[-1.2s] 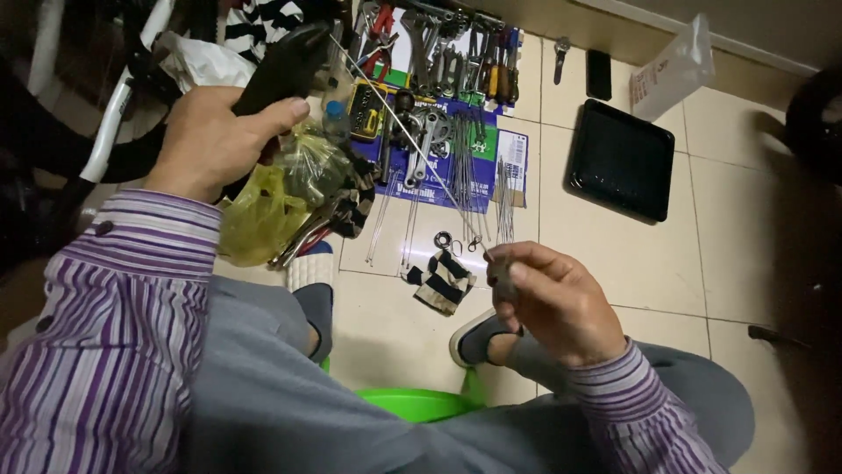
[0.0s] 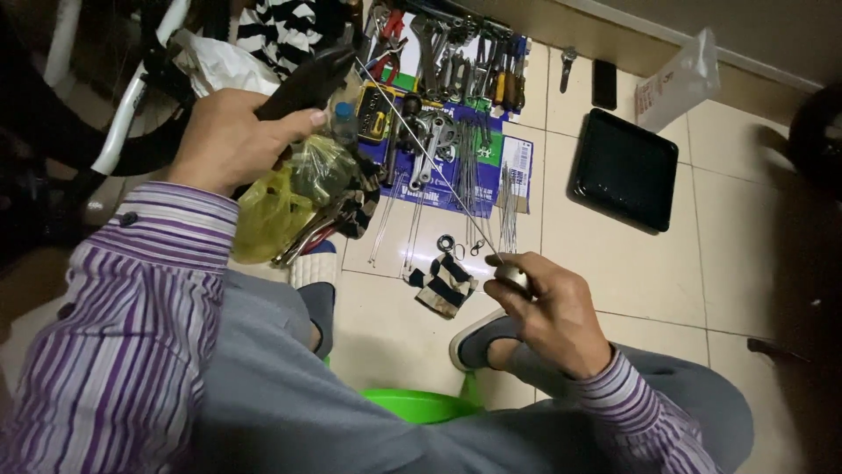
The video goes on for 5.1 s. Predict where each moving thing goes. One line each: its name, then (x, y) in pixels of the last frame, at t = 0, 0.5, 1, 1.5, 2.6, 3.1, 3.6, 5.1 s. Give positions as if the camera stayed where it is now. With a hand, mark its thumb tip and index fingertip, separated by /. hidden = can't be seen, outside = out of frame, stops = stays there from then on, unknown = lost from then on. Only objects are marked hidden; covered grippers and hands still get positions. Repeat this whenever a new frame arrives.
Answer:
black pliers: (307, 86) (297, 77) (303, 111) (298, 84) (303, 76) (300, 66) (299, 65) (315, 85)
metal bicycle spoke: (426, 157) (425, 144) (427, 186) (425, 156) (440, 147) (437, 139) (433, 137) (442, 157)
round metal spoke wrench: (513, 278) (521, 263) (519, 277) (512, 271) (541, 264) (531, 267) (526, 264) (531, 273)
left hand: (322, 116)/(286, 150) (314, 110)/(270, 148) (316, 140)/(279, 166) (313, 116)/(273, 152) (320, 111)/(281, 149) (320, 100)/(282, 143) (321, 98)/(291, 129) (326, 118)/(285, 152)
right hand: (492, 290)/(490, 262) (539, 243)/(490, 247) (504, 266)/(513, 255) (535, 258)/(494, 258) (516, 273)/(536, 259) (532, 275)/(525, 263) (535, 266)/(516, 239) (555, 251)/(516, 249)

